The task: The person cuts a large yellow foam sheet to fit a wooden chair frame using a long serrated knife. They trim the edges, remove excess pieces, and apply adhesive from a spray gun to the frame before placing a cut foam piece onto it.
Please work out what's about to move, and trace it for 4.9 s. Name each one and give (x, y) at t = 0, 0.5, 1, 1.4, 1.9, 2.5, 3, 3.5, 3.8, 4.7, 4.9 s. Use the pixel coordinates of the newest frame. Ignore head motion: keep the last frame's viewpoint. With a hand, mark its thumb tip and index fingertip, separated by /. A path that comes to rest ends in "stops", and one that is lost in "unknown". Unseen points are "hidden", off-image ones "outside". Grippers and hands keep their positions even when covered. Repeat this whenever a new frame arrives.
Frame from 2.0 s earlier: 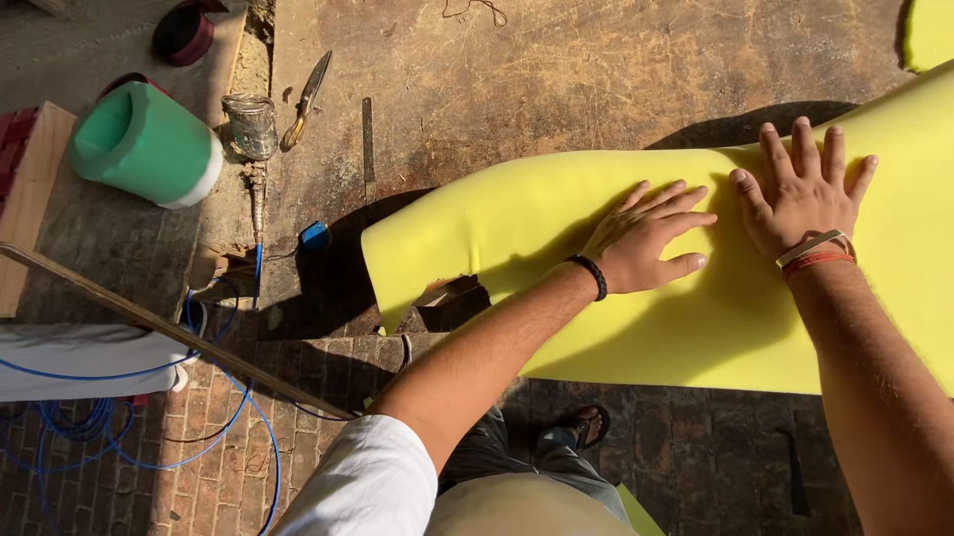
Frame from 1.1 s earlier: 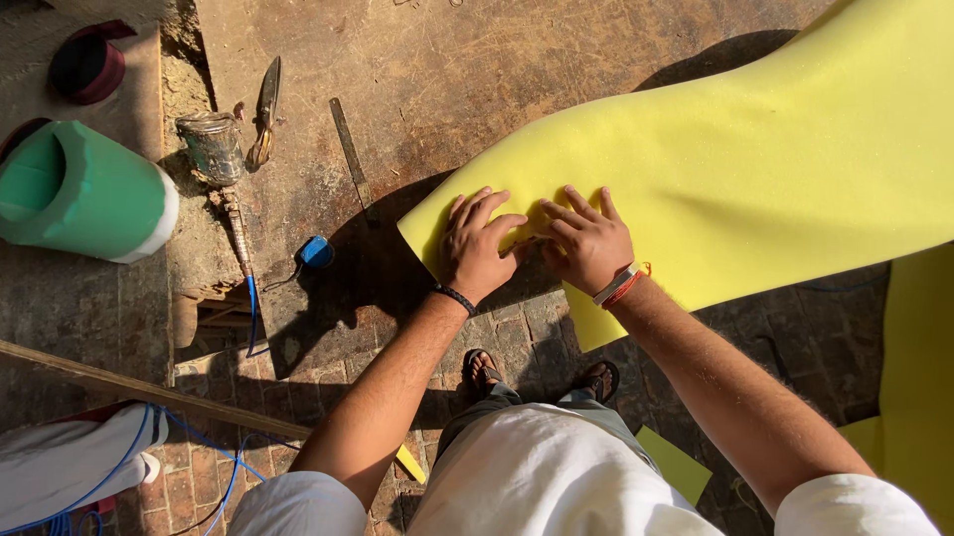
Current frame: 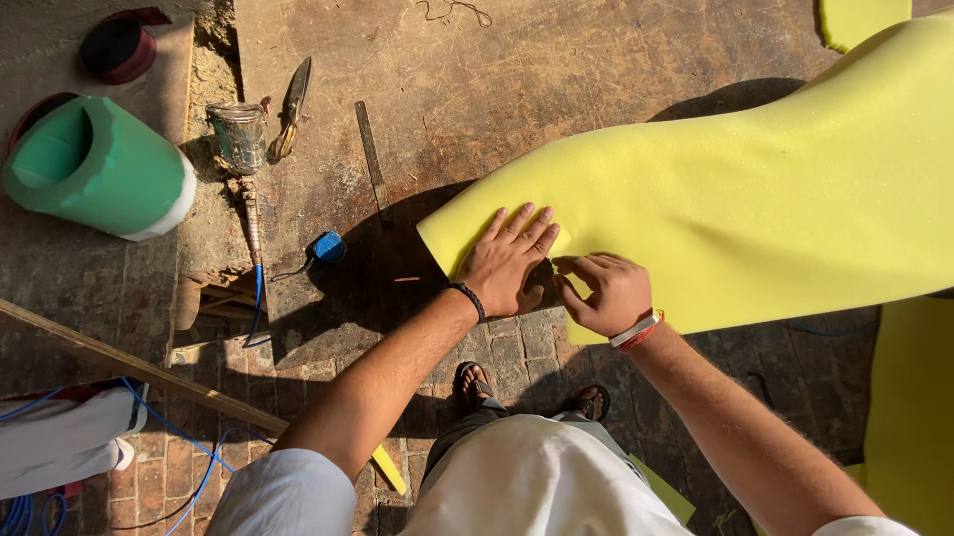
left hand: (531, 292)/(551, 231) (500, 222)/(486, 178) (520, 257)/(530, 208) (522, 258)/(531, 208) (496, 231)/(473, 185) (689, 181)/(660, 126) (758, 182)/(738, 116) (552, 168)/(511, 146) (544, 176)/(503, 161) (389, 216)/(375, 207) (405, 213)/(385, 208)
right hand: (560, 278)/(558, 256) (543, 206)/(556, 155) (522, 252)/(543, 165) (520, 257)/(542, 165) (553, 207)/(578, 146) (726, 208)/(766, 169) (947, 155)/outside (680, 117)/(682, 121) (585, 138)/(597, 141) (442, 256)/(443, 205) (421, 266)/(427, 219)

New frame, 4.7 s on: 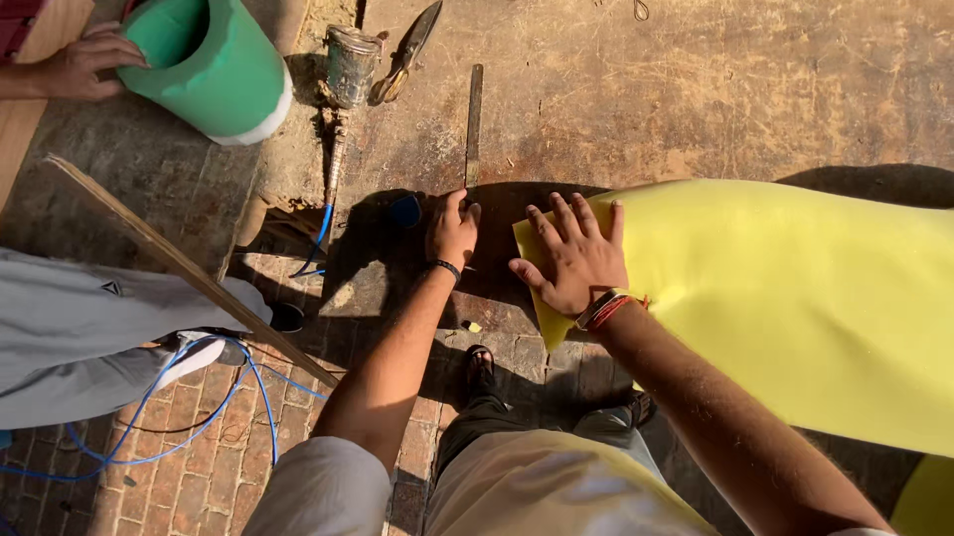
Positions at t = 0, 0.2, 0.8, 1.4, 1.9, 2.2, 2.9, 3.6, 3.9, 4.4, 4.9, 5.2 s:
long serrated knife blade: (474, 131) (477, 123) (492, 148) (551, 296) (576, 358) (568, 339) (573, 342) (541, 272) (565, 318) (562, 328) (573, 331) (589, 329)
thin yellow foam strip: hidden hidden hidden hidden hidden hidden hidden (547, 285) (544, 289) (531, 279) (513, 275) (504, 263)
left hand: (477, 197)/(463, 182) (488, 194)/(468, 182) (493, 241)/(500, 223) (545, 324)/(555, 326) (536, 301)/(525, 295) (559, 299)/(555, 302) (554, 309)/(551, 310) (557, 316)/(548, 318) (548, 323)/(537, 320) (525, 319)/(519, 321) (501, 306)/(495, 310) (485, 289)/(486, 292)
right hand: (526, 260)/(542, 206) (505, 267)/(524, 218) (520, 253)/(543, 206) (579, 380)/(584, 343) (591, 394)/(587, 363) (580, 384)/(575, 351) (589, 386)/(579, 369) (563, 341)/(560, 323) (584, 377)/(577, 353) (587, 406)/(575, 384) (620, 413)/(604, 395) (637, 451)/(641, 420)

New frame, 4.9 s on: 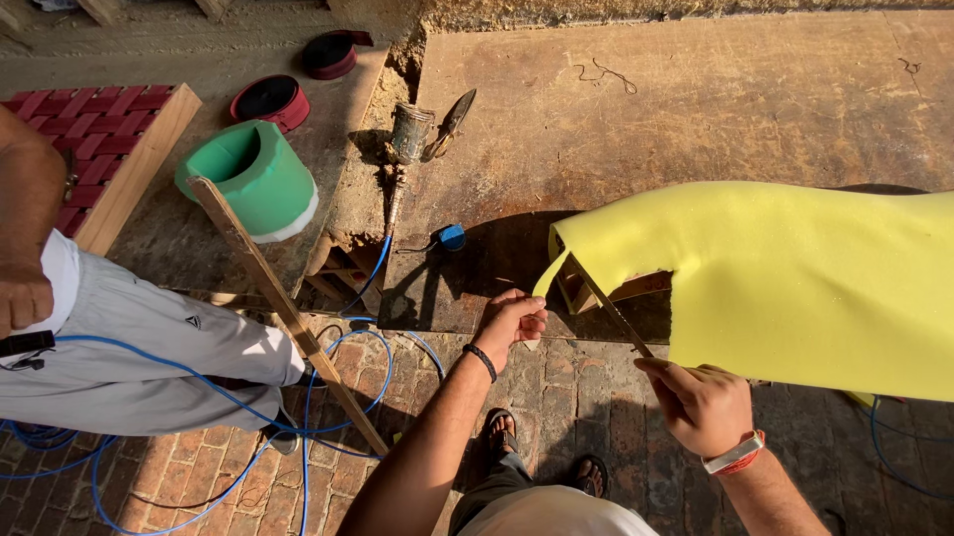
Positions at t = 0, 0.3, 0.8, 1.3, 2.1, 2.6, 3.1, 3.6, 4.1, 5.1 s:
long serrated knife blade: (608, 305) (622, 296) (587, 252) (586, 254) (577, 232) (581, 266) (599, 315) (591, 303) (585, 305) (568, 296)
thin yellow foam strip: (550, 274) (541, 265) (541, 261) (546, 268) (555, 274) (534, 249) (519, 219) (507, 215) (498, 216) (478, 259)
left hand: (541, 301)/(536, 307) (526, 288)/(526, 294) (522, 277)/(525, 282) (520, 280)/(521, 288) (539, 297)/(537, 305) (516, 268)/(516, 276) (482, 217)/(486, 218) (459, 205)/(469, 204) (440, 201)/(451, 203) (408, 267)/(418, 262)
right hand: (658, 377)/(641, 360) (678, 406)/(678, 372) (598, 346)/(600, 342) (595, 344)/(598, 344) (596, 327)/(602, 322) (603, 341)/(607, 345) (609, 364)/(613, 359) (610, 373)/(613, 371) (599, 369)/(605, 369) (580, 346)/(584, 346)

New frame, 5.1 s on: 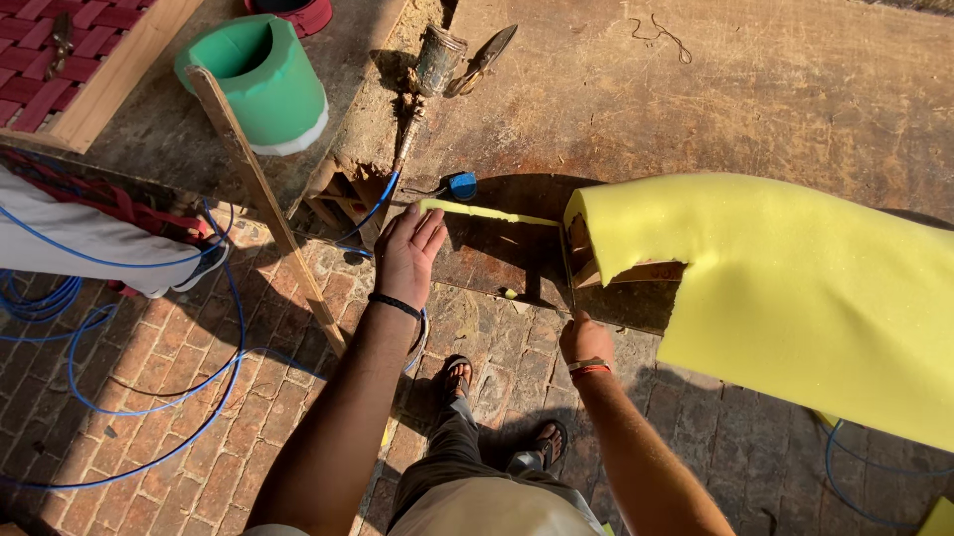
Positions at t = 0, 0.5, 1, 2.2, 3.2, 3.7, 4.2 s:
long serrated knife blade: (569, 268) (548, 309) (569, 257) (620, 243) (606, 244) (610, 244) (598, 245)
thin yellow foam strip: (486, 213) (411, 191) (437, 281) (496, 308) stops
left hand: (412, 207)/(423, 204) (382, 231)/(390, 232) (426, 333)/(407, 324) (591, 270)/(589, 276) stops
right hand: (572, 320)/(575, 321) (571, 371)/(575, 357) (647, 247)/(653, 245) (677, 207)/(667, 197) (662, 202)/(642, 194) (658, 204)/(638, 195) (650, 228)/(633, 203)

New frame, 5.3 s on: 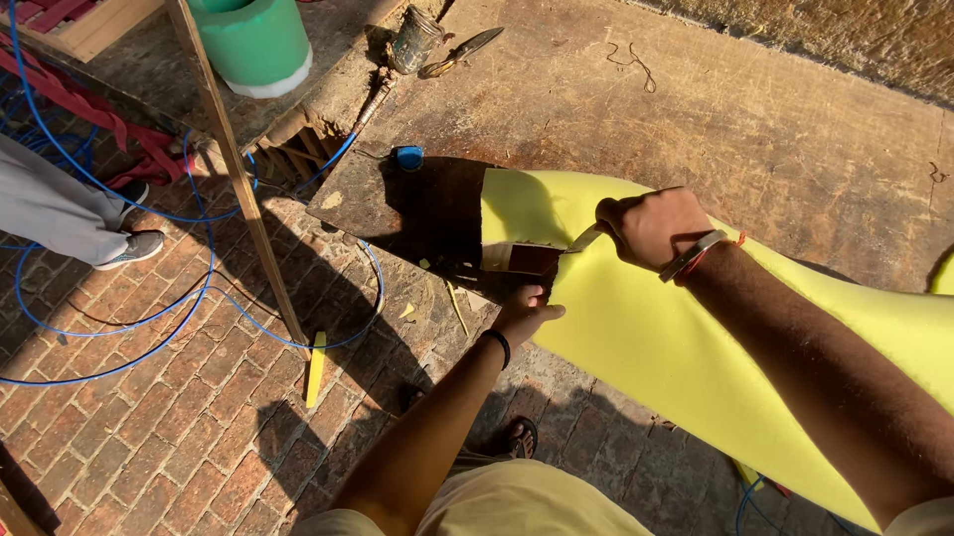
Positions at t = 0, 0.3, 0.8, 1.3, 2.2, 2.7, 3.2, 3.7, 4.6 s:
long serrated knife blade: (584, 238) (617, 228) (652, 263) (718, 287) (831, 391) (921, 478) outside outside outside
wide tapered yellow foam offcut: hidden hidden (575, 321) (581, 329) (600, 350) (608, 366) (643, 419) (656, 460) outside
left hand: (564, 307)/(543, 288) (566, 308)/(567, 304) (551, 314)/(534, 313) (529, 330)/(512, 328) (659, 415)/(658, 426) (755, 459)/(747, 460) (719, 462)/(717, 473) (698, 470)/(700, 487) outside
right hand: (613, 225)/(619, 217) (672, 214)/(673, 203) (675, 239)/(688, 233) (754, 265)/(756, 265) (912, 383)/(903, 370) outside outside outside outside

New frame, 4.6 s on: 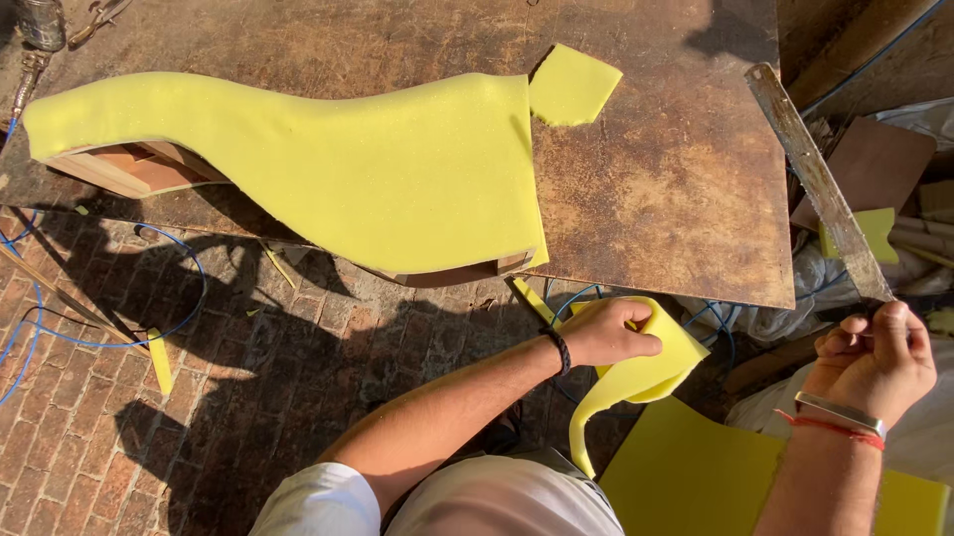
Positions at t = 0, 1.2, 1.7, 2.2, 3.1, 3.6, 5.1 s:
long serrated knife blade: (817, 179) (516, 247) (505, 251) (507, 255) (523, 250) (533, 277) (423, 136)
wide tapered yellow foam offcut: (644, 362) (642, 120) stops
left hand: (653, 346)/(638, 344) (512, 172)/(494, 128) (507, 178)/(493, 132) (502, 180)/(488, 136) (497, 176)/(480, 137) (506, 175)/(476, 132) (352, 217)/(296, 193)
right hand: (891, 312)/(882, 318) (526, 297)/(528, 267) (524, 293)/(517, 264) (538, 311)/(528, 283) (539, 273)/(523, 255) (549, 285)/(533, 267) (465, 217)/(469, 213)

